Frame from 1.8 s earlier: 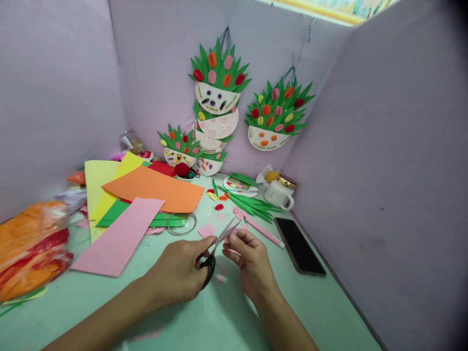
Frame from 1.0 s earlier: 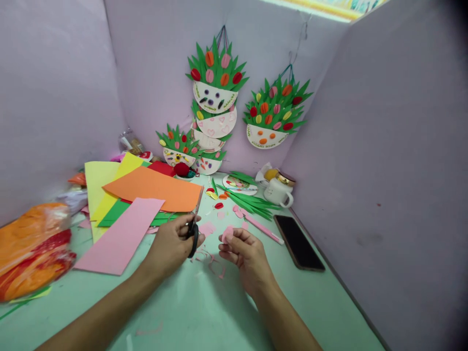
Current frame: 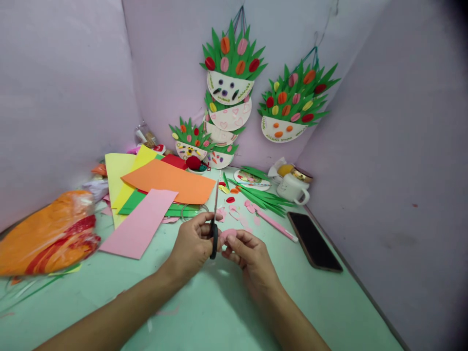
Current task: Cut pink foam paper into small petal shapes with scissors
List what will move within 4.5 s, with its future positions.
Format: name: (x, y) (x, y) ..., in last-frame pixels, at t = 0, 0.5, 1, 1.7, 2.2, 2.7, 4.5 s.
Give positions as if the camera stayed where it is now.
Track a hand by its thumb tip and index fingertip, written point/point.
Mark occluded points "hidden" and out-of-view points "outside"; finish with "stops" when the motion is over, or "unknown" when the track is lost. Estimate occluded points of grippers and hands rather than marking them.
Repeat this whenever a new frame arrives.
black-handled scissors: (214, 222) (227, 236) (230, 241) (229, 242) (229, 243) (229, 242) (220, 227)
small pink foam petal: (228, 236) (252, 222) (249, 224) (250, 224) (250, 224) (251, 223) (238, 235)
left hand: (231, 240)/(222, 218) (224, 251)/(229, 246) (224, 256)/(233, 241) (220, 253)/(232, 243) (220, 255)/(232, 242) (218, 253)/(232, 238) (227, 244)/(228, 226)
right hand: (226, 235)/(225, 238) (252, 220)/(253, 224) (249, 223)/(252, 229) (248, 223)/(252, 228) (249, 224)/(253, 230) (249, 224)/(253, 231) (237, 231)/(238, 234)

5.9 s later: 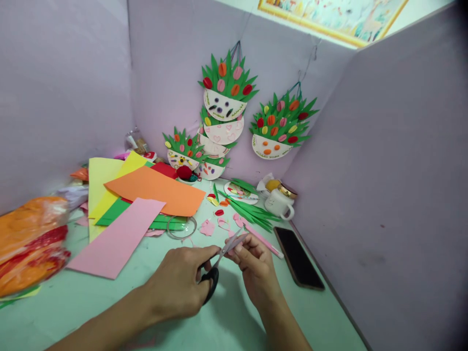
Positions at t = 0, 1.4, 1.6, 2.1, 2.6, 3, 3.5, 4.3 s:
black-handled scissors: (218, 261) (211, 247) (207, 238) (216, 256) (215, 256) (215, 256) (214, 256) (202, 237)
left hand: (208, 277)/(217, 274) (203, 263)/(209, 266) (203, 256)/(209, 254) (205, 272)/(218, 260) (203, 272)/(216, 261) (202, 272)/(216, 261) (200, 271)/(217, 255) (194, 250)/(201, 247)
right hand: (237, 244)/(237, 247) (235, 243)/(236, 246) (234, 243)/(236, 243) (237, 240)/(235, 240) (235, 241)/(233, 242) (234, 242)/(232, 243) (234, 242)/(232, 243) (237, 237)/(236, 237)

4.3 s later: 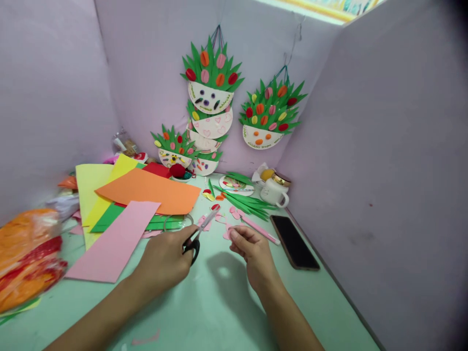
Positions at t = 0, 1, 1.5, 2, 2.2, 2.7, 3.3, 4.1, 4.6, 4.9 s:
black-handled scissors: (197, 234) (192, 228) (184, 226) (187, 230) (186, 228) (190, 229) (173, 212) (195, 234) (191, 228) (189, 225)
small pink foam petal: (230, 233) (241, 228) (231, 233) stops
pink foam square piece: (204, 223) (204, 223) (204, 223) (204, 223) (202, 225) (201, 226) (201, 233) (209, 247) (205, 244) (200, 243)
left hand: (191, 247)/(198, 244) (200, 239)/(195, 226) (198, 229)/(189, 224) (199, 233)/(192, 225) (198, 232)/(191, 222) (197, 236)/(194, 221) (187, 222)/(180, 207) (206, 250)/(204, 231) (199, 241)/(198, 223) (196, 239)/(197, 222)
right hand: (231, 231)/(230, 230) (244, 226)/(244, 225) (236, 230)/(233, 230) (206, 231)/(206, 226) (211, 233)/(205, 233) (206, 235)/(202, 236) (202, 235)/(199, 226) (204, 254)/(209, 234) (221, 231)/(215, 241) (230, 232)/(233, 218)

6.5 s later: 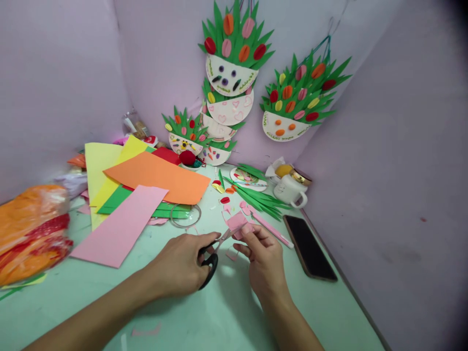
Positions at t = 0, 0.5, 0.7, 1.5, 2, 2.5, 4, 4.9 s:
pink foam offcut: hidden hidden hidden hidden hidden (232, 221) (205, 233) (205, 233)
left hand: (208, 262)/(221, 257) (205, 262)/(218, 259) (206, 261)/(217, 261) (204, 262)/(211, 266) (214, 268)/(219, 268) (214, 275)/(228, 258) (217, 266)/(222, 263) (213, 264)/(220, 263)

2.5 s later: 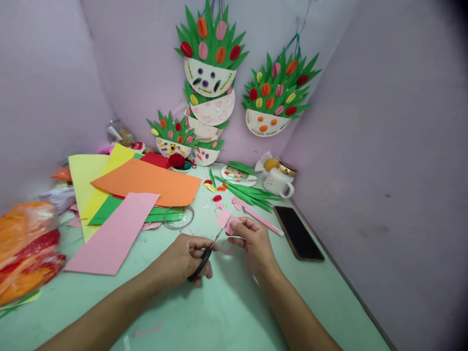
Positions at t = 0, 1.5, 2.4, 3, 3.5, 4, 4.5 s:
pink foam offcut: (223, 217) (198, 231) stops
left hand: (208, 270)/(222, 252) (211, 261)/(215, 258) (207, 260)/(214, 258) (205, 257)/(213, 256) (203, 257)/(215, 252) (201, 256)/(211, 251) (200, 255)/(210, 254)

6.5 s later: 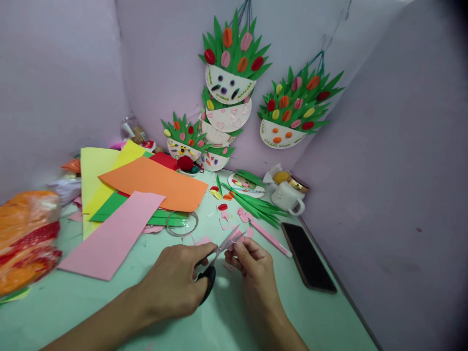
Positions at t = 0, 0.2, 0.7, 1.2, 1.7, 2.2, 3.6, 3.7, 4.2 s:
left hand: (207, 272)/(218, 269) (207, 272)/(217, 269) (206, 273)/(217, 273) (208, 273)/(216, 274) (205, 272)/(216, 271) (204, 272)/(213, 274) (200, 271)/(208, 274) stops

